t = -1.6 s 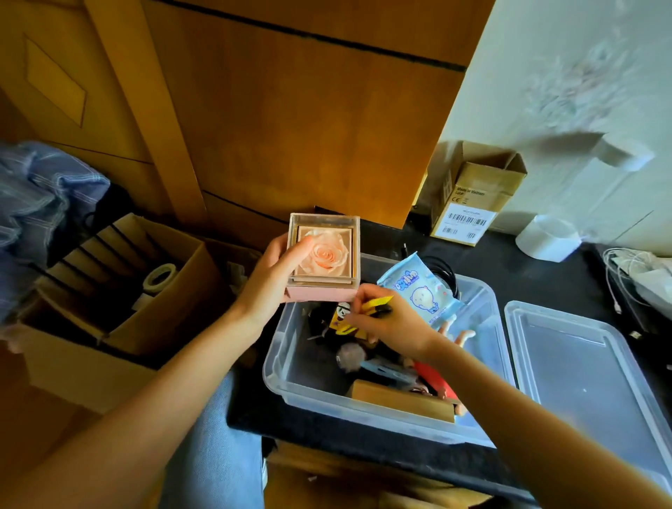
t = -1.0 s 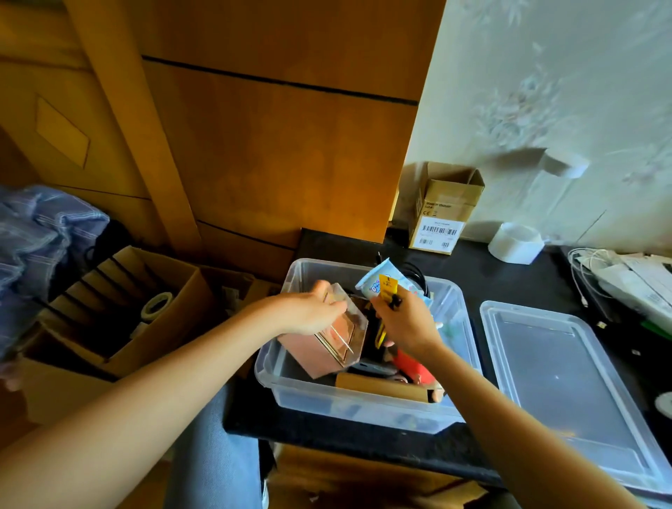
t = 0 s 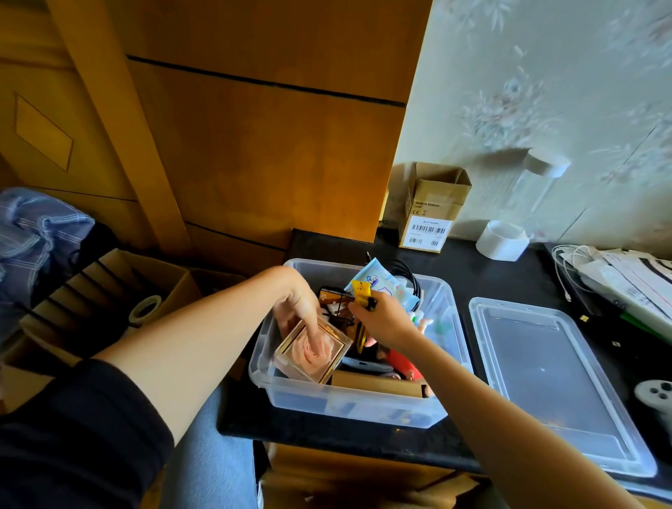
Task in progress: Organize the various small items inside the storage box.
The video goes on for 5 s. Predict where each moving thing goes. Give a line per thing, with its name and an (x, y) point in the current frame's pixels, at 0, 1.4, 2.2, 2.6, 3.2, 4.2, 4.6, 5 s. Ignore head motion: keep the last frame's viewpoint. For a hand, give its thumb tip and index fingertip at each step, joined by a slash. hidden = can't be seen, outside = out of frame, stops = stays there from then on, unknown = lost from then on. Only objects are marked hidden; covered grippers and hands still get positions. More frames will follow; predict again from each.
clear box with pink rose: (312, 352) (305, 355) (291, 395) stops
yellow utility knife: (362, 304) (361, 304) (378, 298) (424, 308) (361, 327) (362, 357) stops
orange panda box: (334, 304) (334, 304) (334, 304) (345, 308) (344, 306) (327, 316) (312, 340) (315, 328)
blue wet wipes packet: (382, 284) (382, 286) (347, 339) stops
left hand: (319, 355)/(318, 349) (327, 346)/(323, 352) (324, 326)/(331, 341) (335, 302)/(328, 273) (339, 308)/(327, 301) (324, 314)/(323, 292) (319, 313)/(296, 320) (324, 311)/(316, 311)
right hand: (350, 302)/(351, 308) (352, 302)/(352, 310) (369, 278)/(361, 297) (413, 272)/(409, 303) (373, 331)/(379, 334) (348, 295)/(344, 289) (326, 315)/(324, 315) (325, 301)/(327, 298)

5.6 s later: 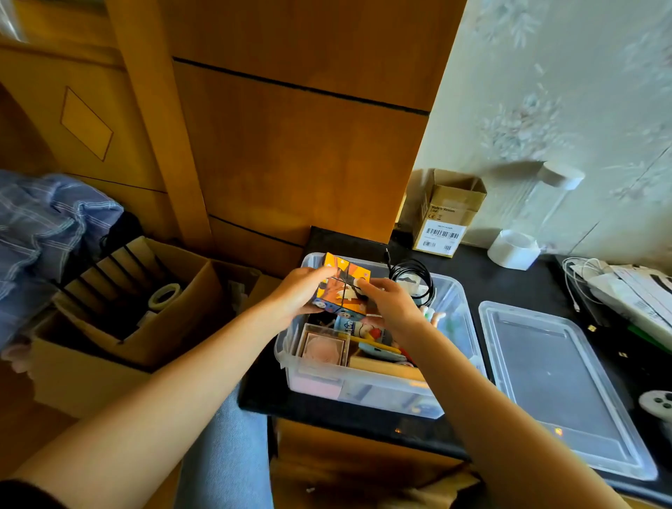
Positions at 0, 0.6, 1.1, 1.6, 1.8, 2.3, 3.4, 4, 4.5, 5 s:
orange panda box: (342, 285) (327, 342) (324, 346) stops
blue wet wipes packet: (352, 326) (352, 326) (352, 326) (352, 326) (352, 326) (371, 327) (343, 289) (330, 302) (338, 295) (361, 324)
blue wet wipes packet: (402, 328) (402, 328) (402, 328) (402, 328) (402, 328) (406, 328) (402, 279) (364, 299) (366, 299) (402, 316)
left hand: (337, 270)/(333, 280) (337, 310)/(308, 315) (348, 308)/(347, 315) (352, 333)/(339, 337) (360, 326)/(343, 331) (361, 319)/(358, 315) (322, 255)/(325, 264) (345, 267)/(345, 281) (352, 283)/(350, 277) (362, 289)/(363, 292)
right hand: (358, 280)/(358, 283) (333, 314)/(326, 314) (358, 309)/(348, 313) (426, 303)/(433, 295) (421, 311)/(422, 323) (425, 306)/(425, 310) (426, 261)/(423, 273) (406, 304)/(399, 311) (392, 310)/(402, 297) (403, 274)/(400, 276)

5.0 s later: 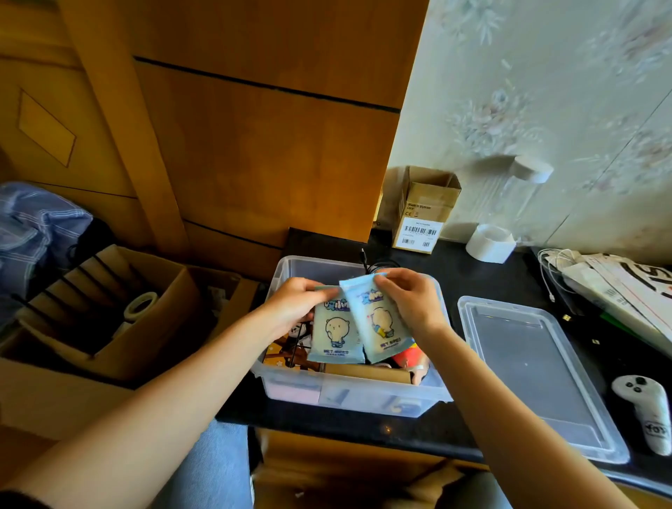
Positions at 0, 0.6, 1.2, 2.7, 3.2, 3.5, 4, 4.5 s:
orange panda box: (291, 351) (291, 351) (291, 351) (291, 351) (291, 351) (291, 351) (291, 351) (303, 342)
blue wet wipes packet: (336, 327) (346, 317) (303, 270) (292, 272) (289, 267) (300, 264) (319, 284) (316, 284)
blue wet wipes packet: (377, 317) (359, 315) (298, 257) (287, 264) (282, 260) (300, 256) (320, 281) (317, 280)
small coiled black cable: (321, 298) (321, 298) (321, 298) (293, 322) (304, 306) (336, 318) (350, 322) (353, 348)
left hand: (337, 292)/(338, 295) (331, 271)/(343, 286) (302, 243)/(295, 237) (289, 255)/(276, 245) (280, 248)/(270, 240) (302, 248)/(295, 238) (322, 279)/(317, 263) (317, 279)/(309, 261)
right hand: (377, 274)/(374, 277) (364, 272)/(365, 275) (343, 269)/(332, 273) (301, 320)/(294, 304) (304, 319)/(300, 294) (345, 335)/(329, 312) (366, 338)/(334, 316) (316, 334)/(316, 327)

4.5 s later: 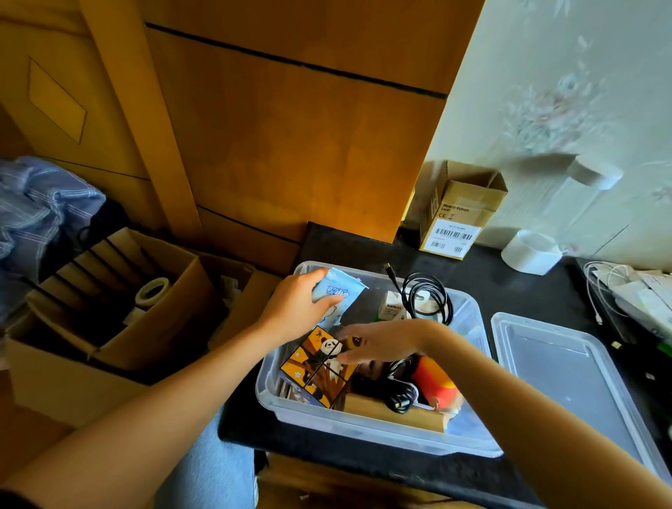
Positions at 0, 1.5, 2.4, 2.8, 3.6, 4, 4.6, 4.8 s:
blue wet wipes packet: (337, 297) (326, 327) (337, 327) (337, 328) (327, 320) (330, 322) hidden hidden
blue wet wipes packet: (338, 292) (327, 325) (338, 325) (337, 326) (326, 317) (330, 319) (325, 324) (323, 326)
left hand: (339, 292)/(330, 270) (320, 305)/(329, 314) (319, 303)/(329, 297) (317, 305)/(326, 290) unknown
right hand: (335, 360)/(335, 345) (376, 345)/(379, 346) (357, 348)/(362, 354) (357, 347)/(361, 353) (346, 325)/(346, 326) (345, 325)/(346, 328) (439, 327)/(458, 337) (437, 343)/(443, 355)

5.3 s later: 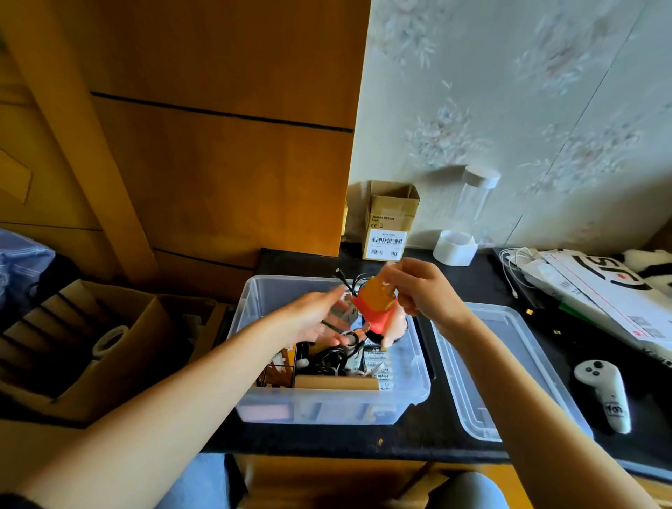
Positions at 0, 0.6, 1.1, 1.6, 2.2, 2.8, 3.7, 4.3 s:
Shin-chan figurine: (378, 306) (309, 289) (282, 285) (274, 311) (277, 315) (285, 314) (275, 309) (275, 309)
small coiled black cable: (331, 360) (331, 360) (331, 360) (331, 360) (331, 360) (331, 352) (341, 362) (334, 333)
coiled black USB cable: (360, 285) (360, 285) (360, 285) (360, 285) (360, 285) (360, 285) (367, 293) (374, 295)
left hand: (344, 287)/(350, 311) (312, 303)/(305, 276) (281, 300)/(275, 265) (268, 290)/(280, 277) (288, 299)/(285, 284) (302, 295)/(312, 288) (340, 351)/(333, 357) (329, 312)/(334, 323)
right hand: (383, 270)/(383, 283) (324, 279)/(334, 270) (282, 293)/(296, 263) (275, 316)/(285, 294) (301, 350)/(298, 347) (338, 330)/(339, 329) (365, 307)/(371, 311) (383, 289)/(376, 290)

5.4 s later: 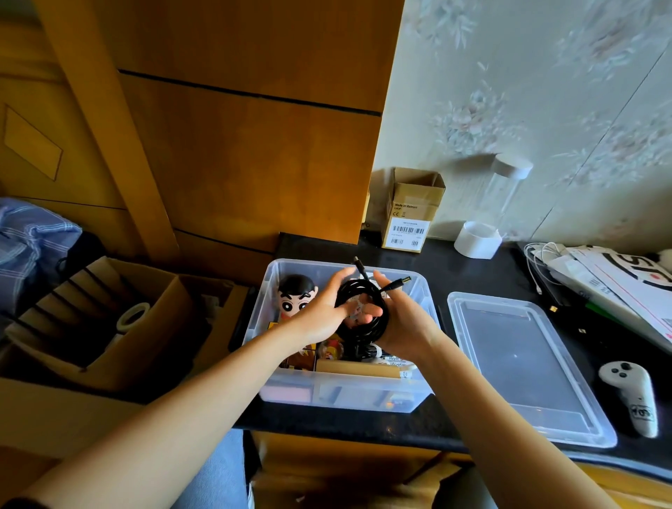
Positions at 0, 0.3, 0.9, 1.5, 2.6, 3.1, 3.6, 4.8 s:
yellow utility knife: (341, 329) (341, 329) (341, 329) (351, 321) (391, 360) (391, 360) (391, 360) hidden
small coiled black cable: (359, 310) (393, 309) (407, 301) (418, 294) (420, 294) (421, 294) (418, 295) (337, 323)
coiled black USB cable: (363, 306) (395, 305) (409, 294) (421, 287) (423, 288) (425, 288) (422, 289) (337, 316)
yellow tape measure: (334, 323) (334, 323) (330, 327) (327, 332) (360, 352) stops
small white and blue carton: (370, 306) (370, 306) (370, 306) (370, 306) (386, 302) (386, 305) (372, 306) (375, 302)
left hand: (358, 301)/(358, 268) (324, 291)/(333, 280) (340, 331)/(339, 313) (329, 319)/(333, 312) (385, 307)/(374, 316) (395, 298)/(379, 302) (367, 294)/(351, 301) (333, 303)/(337, 299)
right hand: (370, 274)/(354, 295) (397, 281)/(398, 291) (411, 277)/(411, 293) (420, 270)/(422, 288) (431, 272)/(427, 287) (431, 273)/(426, 287) (428, 273)/(423, 288) (343, 309)/(334, 309)

